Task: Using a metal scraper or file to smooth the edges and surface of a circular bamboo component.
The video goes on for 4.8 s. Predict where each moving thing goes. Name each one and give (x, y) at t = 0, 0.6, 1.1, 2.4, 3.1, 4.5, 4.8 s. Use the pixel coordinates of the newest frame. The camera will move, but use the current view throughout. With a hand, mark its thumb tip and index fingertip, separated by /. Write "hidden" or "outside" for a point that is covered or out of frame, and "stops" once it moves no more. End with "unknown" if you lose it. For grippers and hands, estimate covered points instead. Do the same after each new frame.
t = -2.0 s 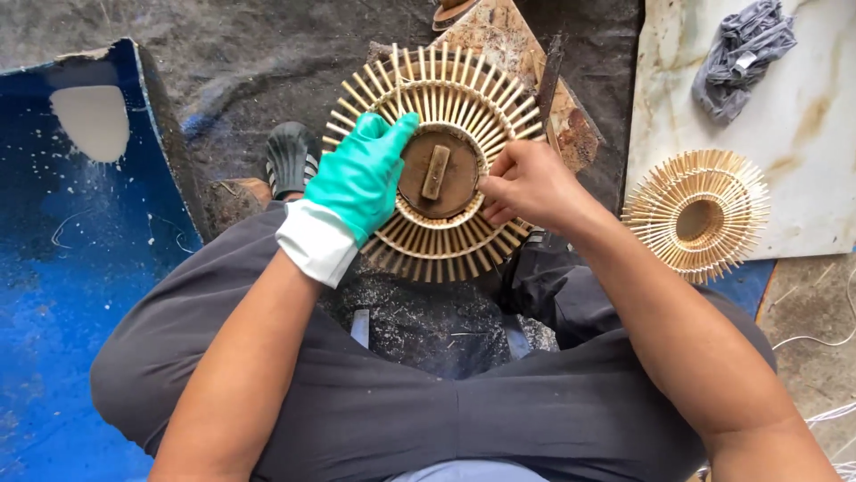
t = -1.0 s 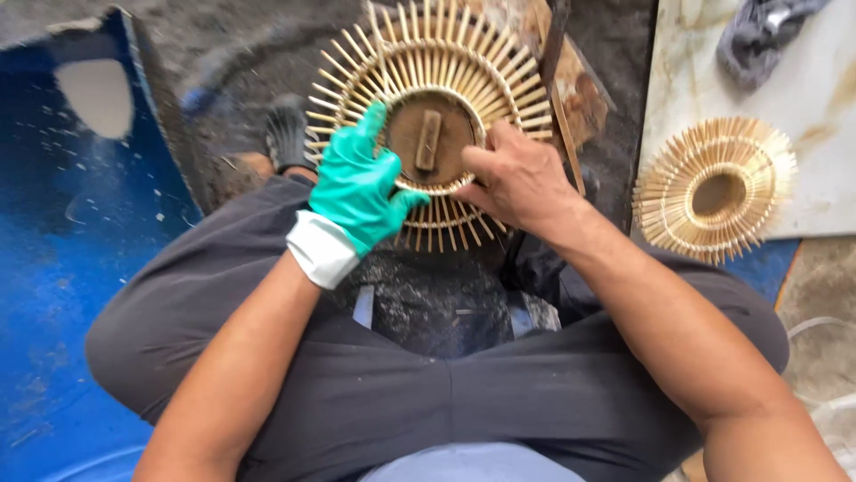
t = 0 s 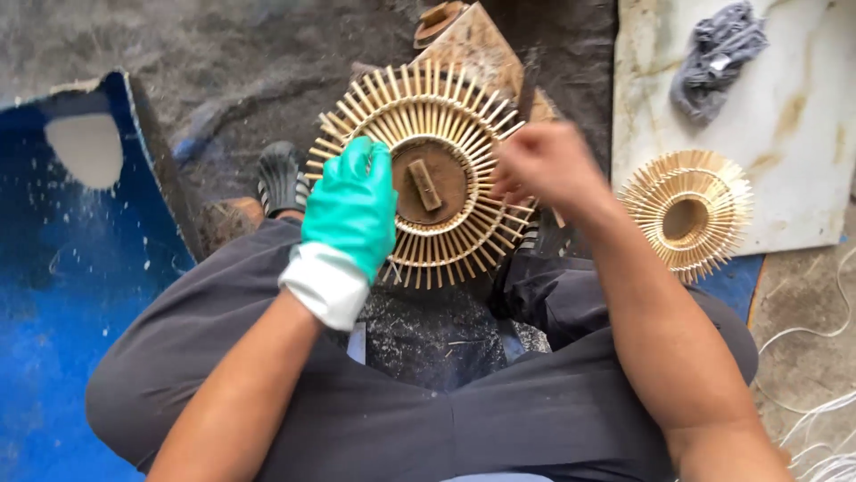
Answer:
long dark metal file: (526, 104) (529, 165) (809, 348) (558, 378) (604, 399) (567, 358) (570, 362)
left hand: (399, 202)/(384, 146) (433, 212)/(400, 144) (442, 196)/(401, 136) (447, 209)/(428, 137) (418, 201)/(436, 151) (448, 217)/(421, 141) (443, 223)/(427, 143)
right hand: (502, 149)/(502, 162) (513, 181)/(527, 167) (716, 295)/(766, 243) (547, 305)/(541, 283) (582, 309)/(584, 278) (540, 288)/(532, 262) (548, 293)/(542, 263)

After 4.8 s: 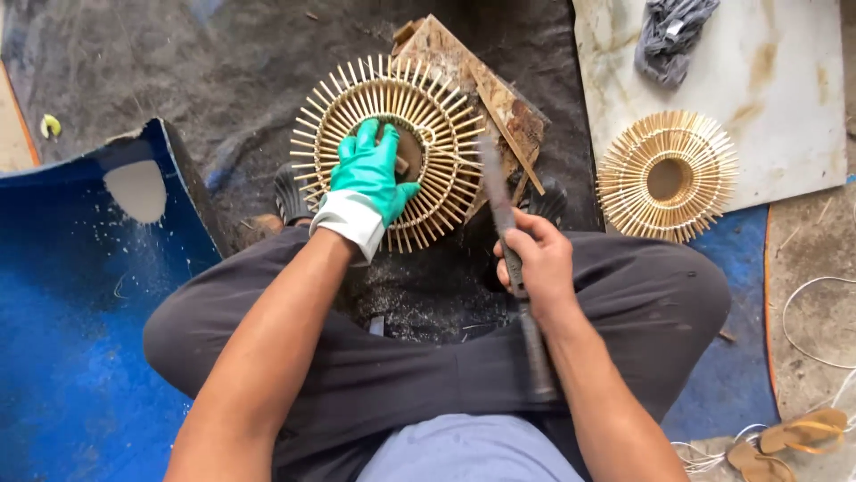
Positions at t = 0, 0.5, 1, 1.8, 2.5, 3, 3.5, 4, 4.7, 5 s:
large round spoked bamboo frame with wooden center: (388, 153) (394, 155) (399, 144) (402, 141) (408, 147) (402, 148) (397, 153) (388, 164) (385, 165) (366, 175)
long dark metal file: (515, 265) (508, 288) (513, 290) (516, 274) (516, 277) (513, 280) (616, 276) (562, 272) (494, 157) (458, 82)
left hand: (414, 189)/(390, 124) (410, 192)/(399, 124) (421, 189)/(403, 116) (396, 176)/(410, 114) (438, 184)/(412, 127) (424, 193)/(419, 132) (421, 203)/(380, 122) (415, 211)/(396, 127) (380, 175)/(345, 116) (379, 162)/(346, 92)
right hand: (510, 232)/(504, 209) (502, 252)/(502, 232) (502, 254)/(499, 235) (507, 238)/(501, 220) (515, 242)/(515, 224) (504, 242)/(499, 226) (534, 238)/(524, 217) (494, 233)/(490, 217) (488, 168)/(501, 179) (421, 106)/(445, 119)

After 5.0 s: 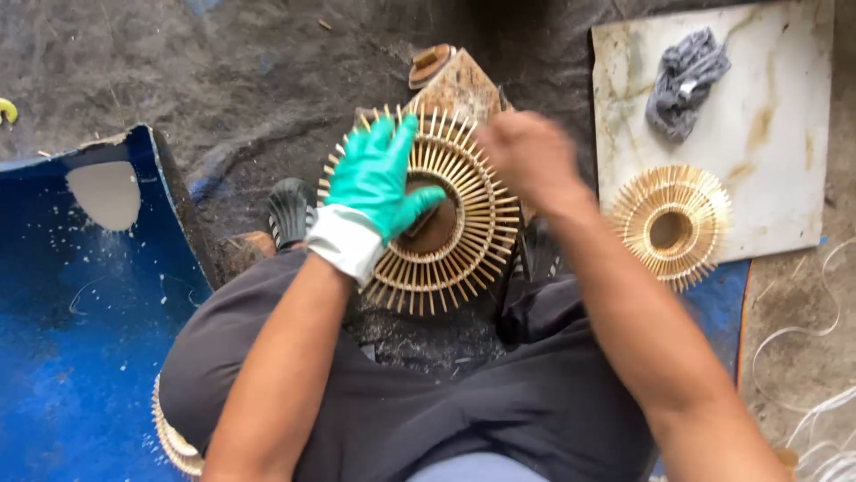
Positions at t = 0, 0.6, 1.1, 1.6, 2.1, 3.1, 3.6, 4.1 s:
large round spoked bamboo frame with wooden center: (419, 210) (419, 188) (428, 203) (429, 201) (440, 201) (430, 183) (428, 177) (428, 167)
left hand: (433, 197)/(407, 118) (430, 192)/(389, 116) (432, 199)/(395, 129) (435, 196)/(398, 127) (387, 172)/(363, 127) (407, 176)/(400, 132) (393, 173)/(393, 143) (390, 188)/(388, 166)
right hand: (477, 136)/(499, 153) (437, 111)/(464, 106) (456, 141)/(480, 148) (446, 127)/(472, 144) (509, 101)/(525, 122) (489, 149)/(507, 171) (469, 165)/(486, 167) (468, 145)/(480, 152)

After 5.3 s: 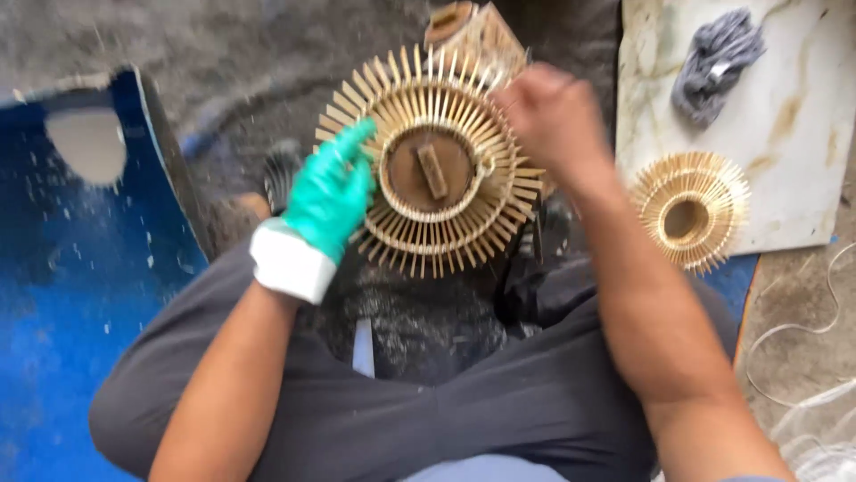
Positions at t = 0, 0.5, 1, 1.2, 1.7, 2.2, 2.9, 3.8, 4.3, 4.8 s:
large round spoked bamboo frame with wooden center: (429, 163) (419, 179) (431, 185) (425, 189) (424, 171) (430, 167) (426, 178) (435, 182) (429, 204) (429, 174)
left hand: (369, 168)/(372, 129) (405, 164)/(381, 122) (408, 173)/(394, 142) (392, 187)/(373, 146) (401, 200)/(365, 144) (365, 185)/(355, 135) (437, 258)/(453, 139) (457, 244)/(448, 132) (449, 207)/(400, 110) (462, 224)/(436, 130)
right hand: (495, 92)/(510, 101) (440, 144)/(473, 161) (429, 137)/(465, 160) (450, 120)/(477, 144) (430, 132)/(468, 156) (555, 66)/(560, 93) (547, 147)/(548, 163) (536, 162)/(556, 162) (463, 137)/(489, 153) (538, 128)/(552, 142)

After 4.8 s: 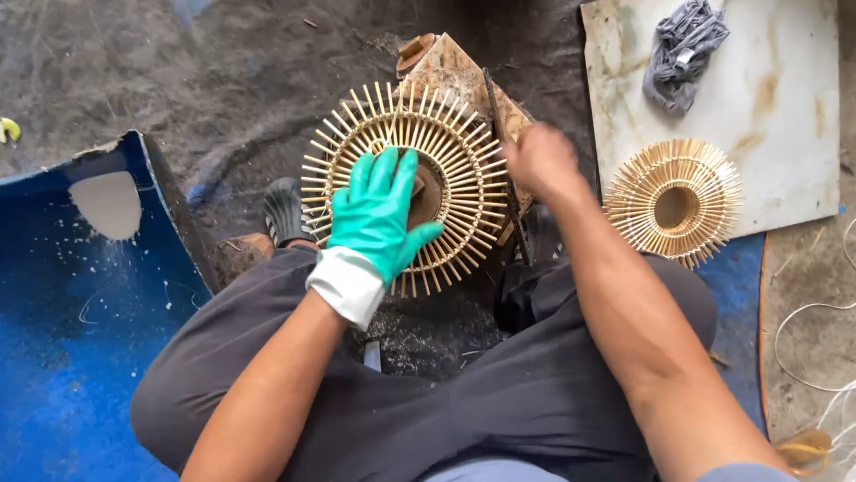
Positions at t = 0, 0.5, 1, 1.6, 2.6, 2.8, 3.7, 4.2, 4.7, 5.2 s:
large round spoked bamboo frame with wooden center: (404, 189) (407, 185) (409, 177) (411, 205) (383, 164) (381, 164) (393, 167) stops
long dark metal file: (508, 174) (530, 178) (583, 202) (667, 370) (517, 120) (512, 123) (544, 127) (542, 138) (545, 146) (550, 150)
thin flat bamboo stick: (527, 189) (527, 189) (527, 189) (506, 167) (527, 155) (528, 157) (554, 150) (544, 160) stops
left hand: (440, 230)/(404, 150) (432, 237)/(409, 168) (429, 229)/(393, 165) (414, 182)/(408, 155) (410, 205)/(398, 143) (406, 207)/(399, 146) (409, 207)/(387, 147) (413, 212)/(392, 142) (416, 205)/(387, 140) (412, 211)/(400, 147)
right hand: (506, 143)/(523, 154) (509, 176)/(522, 161) (547, 163)/(554, 173) (556, 163)/(570, 174) (504, 151)/(527, 163) (505, 155)/(530, 164) (534, 149)/(551, 158) (520, 158)/(541, 164) stops

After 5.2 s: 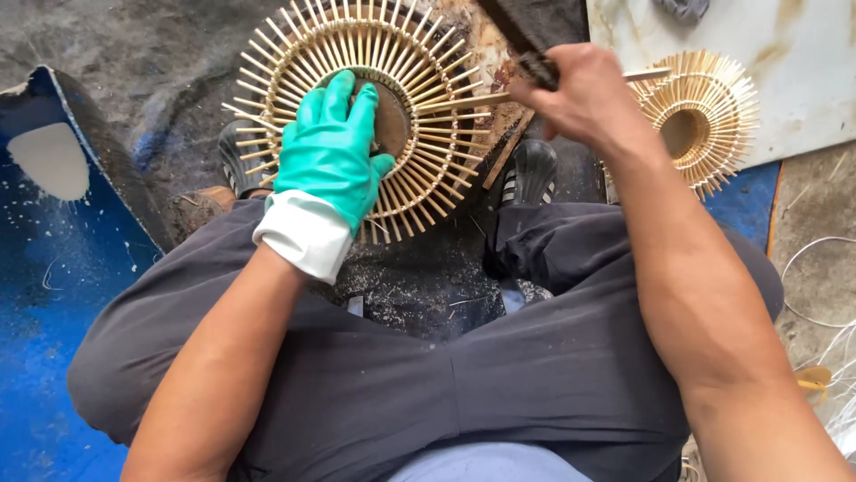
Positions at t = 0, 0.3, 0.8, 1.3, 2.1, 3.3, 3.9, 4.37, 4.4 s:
long dark metal file: (532, 64) (578, 57) (605, 224) (652, 78) (558, 76) (557, 74) (607, 72) (610, 91) (614, 92)
thin flat bamboo stick: (542, 91) (560, 70) (461, 189) (545, 79) (541, 110) (541, 103) (465, 86) (472, 99) (474, 107)
left hand: (387, 167)/(366, 90) (384, 167)/(369, 90) (393, 157)/(362, 74) (386, 160)/(368, 79) (386, 166)/(359, 80) (389, 156)/(354, 75) (384, 152)/(368, 79) (378, 155)/(378, 89) (379, 158)/(379, 92)
right hand: (513, 92)/(536, 102) (533, 66)/(546, 69) (494, 200)/(496, 182) (571, 69)/(583, 66) (517, 114)/(546, 111) (519, 102)/(546, 99) (510, 76)/(530, 74) (516, 89)/(539, 85) (519, 87)/(541, 83)

